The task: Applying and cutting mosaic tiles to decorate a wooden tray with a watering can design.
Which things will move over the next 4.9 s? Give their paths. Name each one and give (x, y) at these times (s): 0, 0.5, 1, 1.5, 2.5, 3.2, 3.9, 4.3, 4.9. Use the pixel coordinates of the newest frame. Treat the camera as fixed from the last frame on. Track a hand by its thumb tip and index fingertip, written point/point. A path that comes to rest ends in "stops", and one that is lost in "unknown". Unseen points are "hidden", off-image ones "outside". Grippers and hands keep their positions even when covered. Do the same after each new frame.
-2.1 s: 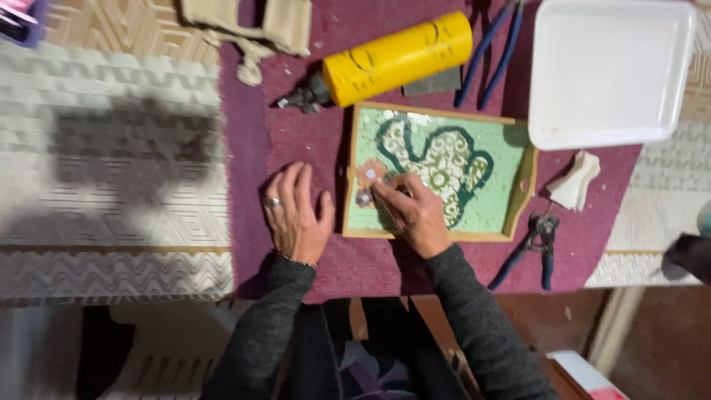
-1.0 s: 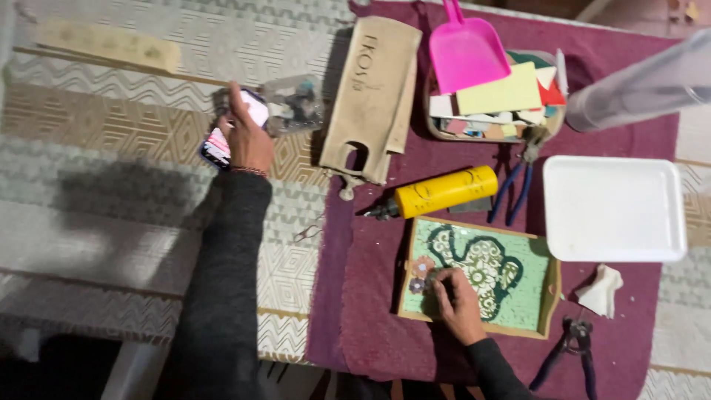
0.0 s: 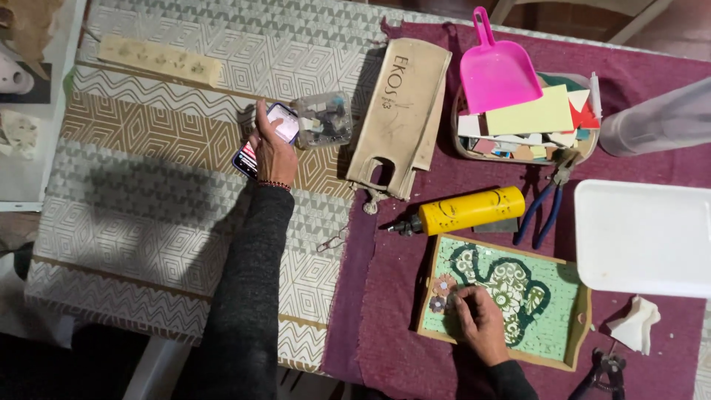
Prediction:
blue-handled wheeled tile nippers: (604, 380) (604, 380) (604, 380) outside outside outside outside outside outside
tiny mosaic tile piece: hidden hidden (525, 344) (570, 376) outside outside outside outside outside
left hand: (281, 143)/(263, 103) (389, 255)/(383, 233) (507, 348)/(503, 337) outside/(573, 379) outside outside outside outside outside
right hand: (457, 302)/(459, 299) (468, 319)/(469, 314) (543, 365)/(540, 349) outside outside outside outside outside outside

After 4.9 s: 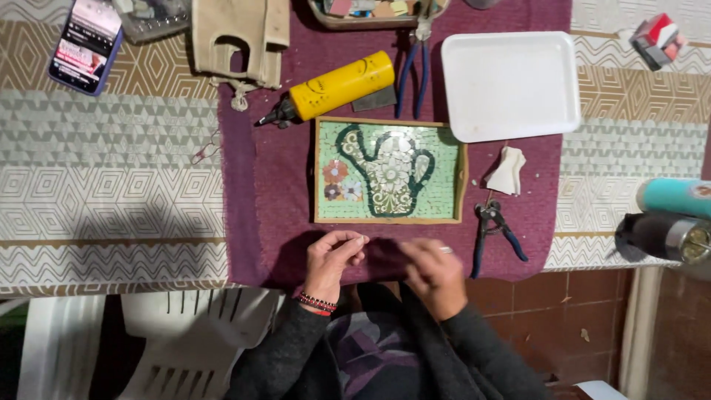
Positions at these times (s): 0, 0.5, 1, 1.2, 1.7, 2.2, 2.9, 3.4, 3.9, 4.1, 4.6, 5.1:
tiny mosaic tile piece: (366, 238) (339, 222) (342, 207) (351, 185) (340, 182) (341, 181) (338, 181) (344, 191) hidden hidden hidden hidden
left hand: (363, 242)/(361, 237) (339, 231)/(339, 226) (334, 212)/(328, 200) (302, 192)/(275, 173) (294, 180)/(268, 159) (293, 180)/(271, 159) (293, 181)/(273, 159) (292, 182)/(271, 160) (330, 188)/(333, 162) (331, 187)/(332, 161) (330, 188)/(330, 161) (330, 190)/(327, 165)
right hand: (410, 262)/(405, 246) (338, 224)/(336, 219) (350, 211)/(345, 206) (360, 190)/(354, 187) (350, 183)/(344, 182) (350, 184)/(342, 181) (345, 182)/(339, 178) (349, 190)/(349, 188) (354, 196)/(346, 184) (352, 194)/(344, 182) (354, 192)/(343, 182) (353, 196)/(345, 188)

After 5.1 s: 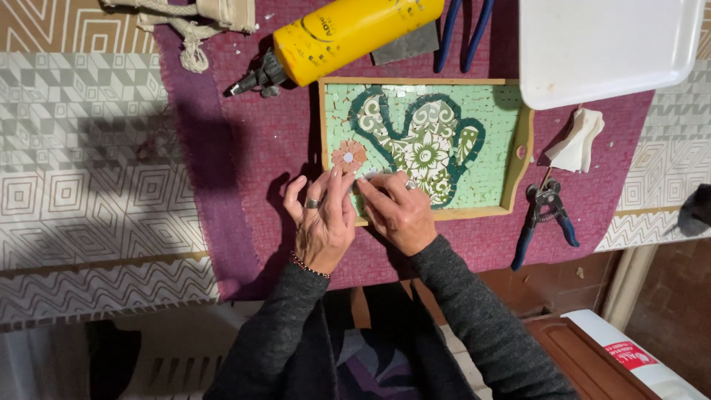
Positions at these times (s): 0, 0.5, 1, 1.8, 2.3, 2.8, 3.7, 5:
left hand: (339, 192)/(337, 167) (344, 192)/(345, 168) (339, 195)/(341, 170) (339, 197)/(346, 169) (339, 196)/(341, 174) (337, 195)/(338, 172) (344, 193)/(359, 167) (336, 202)/(332, 178)
right hand: (368, 195)/(357, 184) (368, 194)/(358, 181) (356, 199)/(353, 184) (355, 198)/(354, 182) (355, 197)/(354, 180) (354, 196)/(352, 178) (358, 197)/(356, 182) (372, 190)/(364, 168)

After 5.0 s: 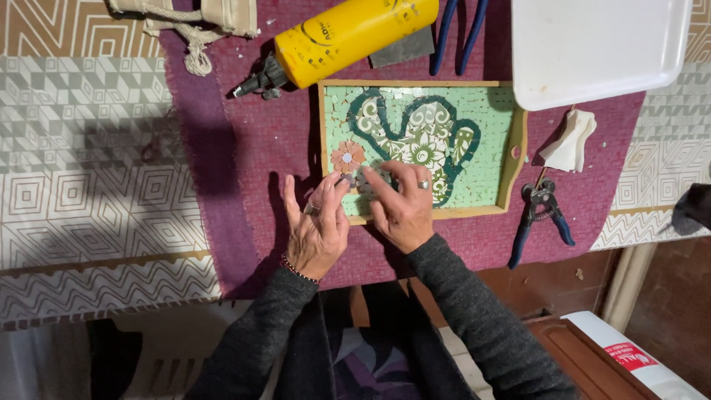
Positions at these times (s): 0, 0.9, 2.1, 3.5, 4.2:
white paper tissue: (568, 142) (568, 142) (568, 142) (585, 144) (478, 292)
left hand: (337, 202)/(334, 178) (336, 201)/(324, 184) (319, 198)/(316, 187) (506, 286)/(498, 273) (474, 271)/(473, 254)
right hand: (374, 190)/(366, 168) (395, 189)/(414, 152) (382, 186)/(396, 169) (582, 144)/(601, 142) (487, 295)/(499, 263)

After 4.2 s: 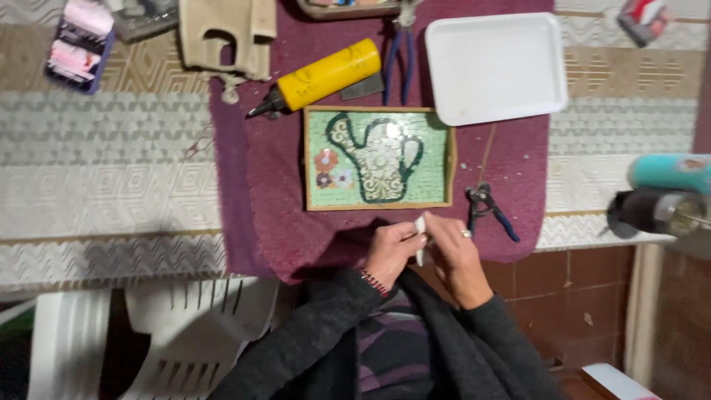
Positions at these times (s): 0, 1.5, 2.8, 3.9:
white paper tissue: (421, 238) (433, 260) (515, 175) (528, 174)
yellow glue bottle: (323, 77) (323, 77) (323, 77) (419, 151)
left hand: (429, 237)/(430, 227) (420, 246)/(418, 247) (419, 198)/(420, 170) (407, 200)/(401, 133)
right hand: (431, 243)/(429, 209) (423, 264)/(429, 235) (515, 182)/(520, 165) (391, 206)/(424, 147)

